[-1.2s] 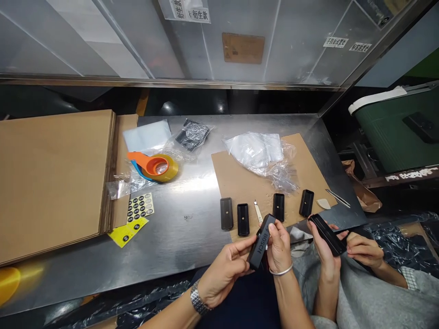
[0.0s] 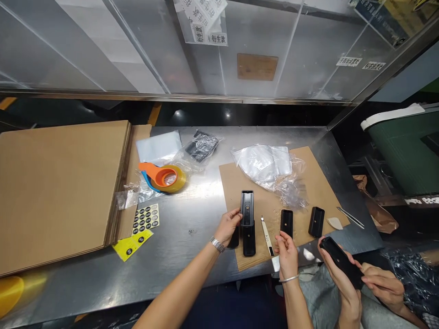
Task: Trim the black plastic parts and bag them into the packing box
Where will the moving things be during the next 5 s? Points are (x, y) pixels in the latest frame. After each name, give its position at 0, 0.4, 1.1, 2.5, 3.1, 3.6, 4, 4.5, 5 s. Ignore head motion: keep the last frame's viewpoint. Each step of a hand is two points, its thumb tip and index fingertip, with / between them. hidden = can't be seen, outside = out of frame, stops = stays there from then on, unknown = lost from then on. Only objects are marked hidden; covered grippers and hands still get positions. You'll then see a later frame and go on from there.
black plastic shell: (248, 208) (216, 212) (218, 233) stops
black plastic shell: (287, 223) (287, 223) (286, 226) (262, 252) (268, 272) (265, 277) (266, 267) (266, 258) (268, 261)
left hand: (245, 215)/(248, 209) (213, 219)/(214, 211) (211, 240)/(210, 231) (252, 254)/(265, 246) (259, 272)/(273, 257) (256, 274)/(273, 263) (257, 272)/(267, 252) (257, 268)/(263, 245) (260, 289)/(263, 248)
right hand: (278, 237)/(280, 233) (280, 236)/(280, 231) (313, 234)/(315, 228) (284, 251)/(277, 252) (279, 248)/(280, 226) (278, 240)/(270, 233) (281, 246)/(277, 234) (279, 246)/(280, 226) (275, 237)/(272, 228)

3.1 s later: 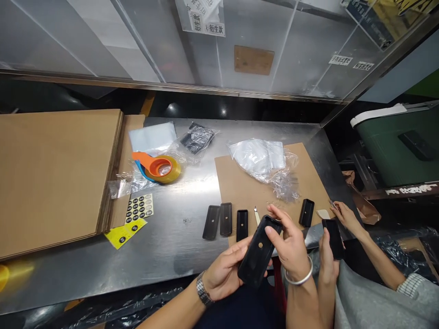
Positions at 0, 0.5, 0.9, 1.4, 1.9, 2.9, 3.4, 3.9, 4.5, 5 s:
black plastic shell: (260, 251) (257, 255) (258, 248) (256, 240) (257, 242) (258, 243) (256, 246) stops
left hand: (251, 247)/(265, 236) (248, 249)/(264, 241) (249, 247)/(259, 231) (250, 243)/(256, 225) (252, 259)/(255, 227) (249, 265)/(257, 239) (249, 267)/(256, 241) (248, 264)/(254, 245) (248, 259)/(254, 244) (246, 254)/(254, 243)
right hand: (270, 227)/(271, 207) (270, 220)/(263, 215) (272, 226)/(269, 217) (270, 226)/(272, 210) (266, 218)/(264, 211) (266, 225)/(270, 213) (263, 228)/(270, 215) stops

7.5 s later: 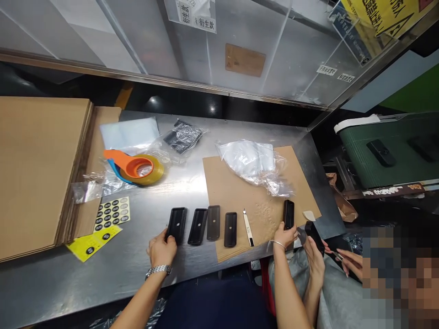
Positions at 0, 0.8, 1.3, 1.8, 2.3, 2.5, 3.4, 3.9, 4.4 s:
black plastic shell: (176, 226) (164, 229) stops
black plastic shell: (289, 215) (227, 228) (225, 232) (224, 233) (221, 233) (220, 234) (200, 228) (186, 230) (179, 234)
cream-handled utility knife: (248, 228) (248, 228) (248, 228) (248, 228) (248, 228) (248, 228) (242, 240) (237, 251) (226, 250)
left hand: (171, 235)/(169, 227) (222, 230)/(230, 216) (219, 231)/(230, 220) (219, 232)/(229, 222) (217, 234)/(227, 220) (215, 234)/(226, 219) (206, 239)/(205, 210) (197, 238)/(186, 209) (195, 241)/(182, 212)
right hand: (284, 222)/(295, 223) (225, 252)/(244, 237) (219, 261)/(241, 241) (227, 267)/(228, 260) (225, 270)/(221, 268) (243, 259)/(246, 248) unknown

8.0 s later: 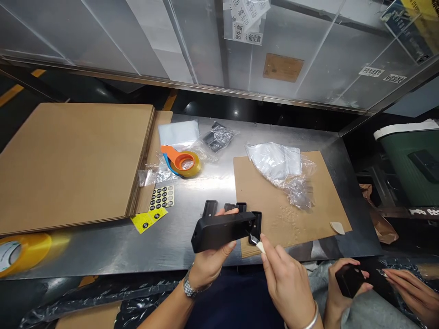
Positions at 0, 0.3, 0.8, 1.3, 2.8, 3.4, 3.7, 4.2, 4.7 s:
black plastic shell: (224, 230) (227, 218) (243, 221) (244, 223) (244, 229) (238, 223) (241, 223) (244, 229) (245, 225)
cream-handled utility knife: (261, 247) (266, 239) (271, 254) (284, 252) (277, 248) (279, 248) (286, 247) (282, 236) (283, 227)
left hand: (232, 239)/(221, 211) (232, 229)/(224, 203) (242, 233)/(246, 218) (243, 234)/(248, 217) (248, 244)/(242, 212) (242, 234)/(241, 213) (242, 234)/(241, 217) (246, 242)/(245, 219) (242, 236)/(247, 219)
right hand: (265, 256)/(261, 234) (270, 250)/(268, 226) (254, 254)/(252, 250) (269, 250)/(267, 259) (262, 245)/(261, 238) (265, 239)/(260, 239) (272, 235)/(269, 242) (267, 235)/(265, 235) (271, 221)/(271, 221)

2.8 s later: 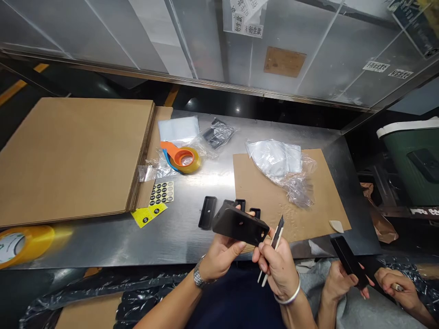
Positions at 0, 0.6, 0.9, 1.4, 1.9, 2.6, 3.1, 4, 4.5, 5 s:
black plastic shell: (241, 225) (235, 219) (238, 218) (242, 225) (242, 221) (244, 219) (247, 219) (245, 217) (241, 217) (240, 224)
cream-handled utility knife: (274, 245) (276, 244) (283, 243) (280, 233) (281, 224) (267, 257) (277, 253) (270, 264) (274, 241) (281, 228)
left hand: (244, 240)/(239, 208) (238, 230)/(239, 209) (239, 230)/(238, 213) (243, 238)/(243, 215) (239, 232)/(244, 215) (243, 230)/(247, 216) (247, 229)/(250, 216) (245, 222)/(249, 215) (243, 225)/(245, 216) (237, 238)/(243, 215)
right hand: (259, 241)/(258, 234) (262, 235)/(257, 235) (269, 232)/(266, 238) (265, 232)/(263, 232) (269, 217)/(270, 218) (255, 252)/(253, 248) (258, 251)/(262, 257) (260, 246)/(256, 245) (256, 239)/(258, 226) (271, 220)/(271, 213)

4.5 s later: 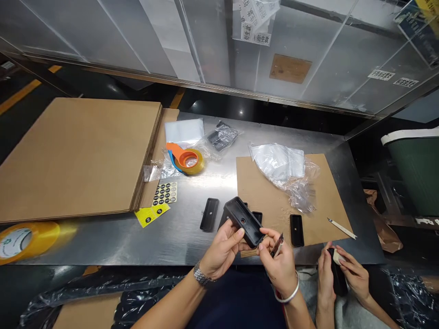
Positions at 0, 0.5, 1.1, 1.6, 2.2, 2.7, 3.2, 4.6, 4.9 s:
black plastic shell: (244, 221) (243, 228) (247, 245) (248, 261) (247, 267) (250, 248) (249, 252) (268, 202) (267, 203)
cream-handled utility knife: (276, 247) (283, 234) (277, 219) hidden hidden (275, 212) (275, 212) hidden hidden
left hand: (246, 230)/(249, 221) (241, 242)/(247, 219) (238, 259)/(252, 234) (243, 258)/(262, 253) (245, 260)/(261, 258) (246, 257)/(265, 241) (243, 250)/(262, 240) (244, 243)/(249, 242) (245, 243)/(250, 240)
right hand: (259, 244)/(261, 231) (274, 225)/(274, 217) (279, 222)/(278, 215) (260, 230)/(256, 210) (257, 229)/(253, 224) (266, 224)/(259, 222) (272, 219)/(262, 220) (269, 210)/(274, 211) (270, 212)/(273, 213)

